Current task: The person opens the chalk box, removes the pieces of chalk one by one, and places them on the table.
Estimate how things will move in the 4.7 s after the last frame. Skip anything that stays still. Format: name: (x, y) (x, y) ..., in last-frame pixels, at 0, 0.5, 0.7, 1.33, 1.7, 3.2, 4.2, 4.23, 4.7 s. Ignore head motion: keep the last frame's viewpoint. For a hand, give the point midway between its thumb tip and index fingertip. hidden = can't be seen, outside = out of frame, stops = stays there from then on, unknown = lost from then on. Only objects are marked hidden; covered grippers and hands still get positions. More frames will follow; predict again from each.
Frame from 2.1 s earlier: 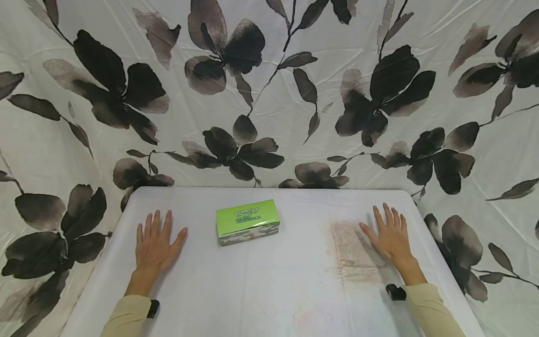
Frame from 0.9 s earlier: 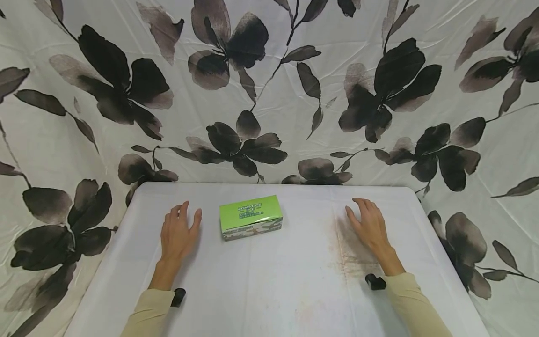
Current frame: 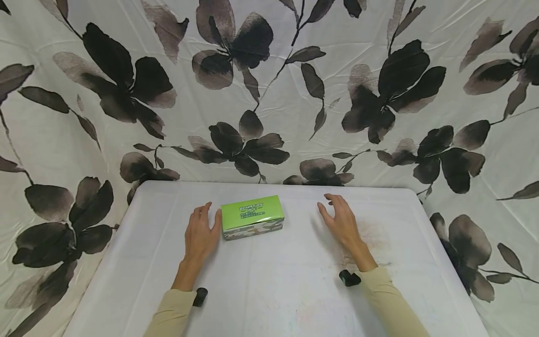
green chalk box: (253, 218) (253, 218) (252, 218) (261, 217) (265, 217) (286, 228) (289, 237) stops
left hand: (208, 206) (217, 208) (218, 208) (225, 206) (231, 206) (251, 216) (255, 225) (255, 226) (261, 232)
right hand: (313, 199) (301, 201) (296, 201) (284, 202) (283, 203) (304, 216) (307, 225) (307, 225) (287, 229)

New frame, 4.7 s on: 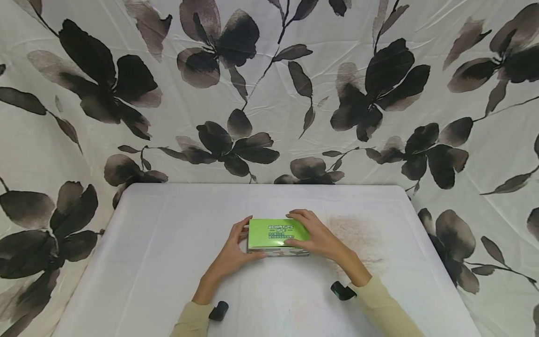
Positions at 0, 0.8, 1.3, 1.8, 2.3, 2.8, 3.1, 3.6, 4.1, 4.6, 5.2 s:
right hand: (278, 228) (275, 234) (274, 233) (274, 231) (298, 216) (303, 222) (303, 215) (299, 209) (297, 211) (299, 213) (307, 213)

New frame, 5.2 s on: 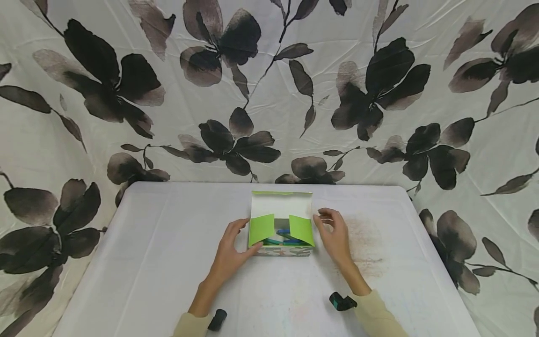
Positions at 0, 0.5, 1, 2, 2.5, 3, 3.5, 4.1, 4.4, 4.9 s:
left hand: (249, 230) (251, 237) (249, 237) (237, 239) (237, 242) (240, 244) (240, 245) (239, 246) (248, 245) (252, 244)
right hand: (307, 212) (299, 232) (296, 237) (308, 235) (307, 240) (305, 244) (305, 244) (306, 245) (302, 248) (297, 238)

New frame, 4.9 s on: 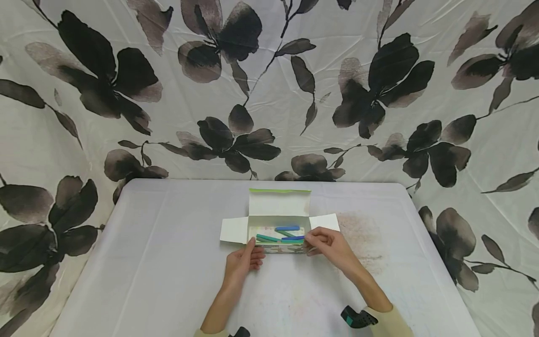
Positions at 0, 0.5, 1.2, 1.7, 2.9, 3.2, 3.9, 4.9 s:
teal green chalk stick: (268, 237) (268, 237) (268, 237) (267, 237) (285, 225) (296, 217) (330, 200) (351, 216)
right hand: (297, 237) (282, 227) (265, 236) (263, 237) (279, 228) (290, 222) (323, 201) (343, 215)

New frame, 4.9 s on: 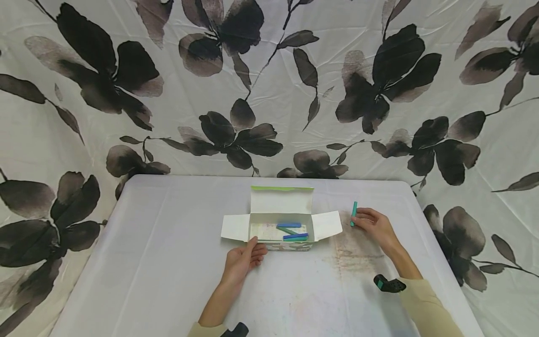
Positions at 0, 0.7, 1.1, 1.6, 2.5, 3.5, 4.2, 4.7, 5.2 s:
teal green chalk stick: (354, 213) (349, 226) stops
dark blue chalk stick: (296, 236) (296, 236) (296, 236) (296, 236) (296, 236) (296, 236) (292, 232) (293, 220) (311, 211)
right hand: (345, 212) (341, 223) (343, 214) (335, 202) (292, 217) (283, 233) (284, 232) (283, 220) (300, 210)

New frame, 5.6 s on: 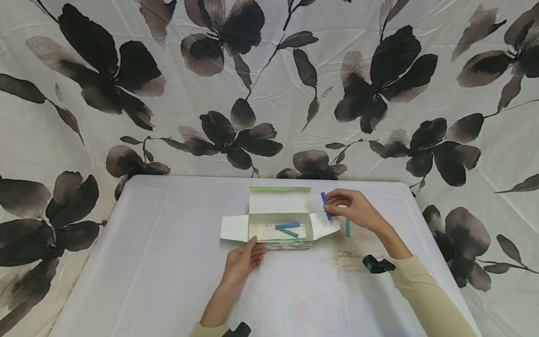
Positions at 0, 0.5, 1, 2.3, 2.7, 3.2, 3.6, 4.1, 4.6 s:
dark blue chalk stick: (326, 206) (347, 206) (359, 217) (351, 228) stops
right hand: (317, 203) (339, 204) (351, 214) (348, 220) (347, 210) (334, 202) (312, 204) (289, 215) (277, 227)

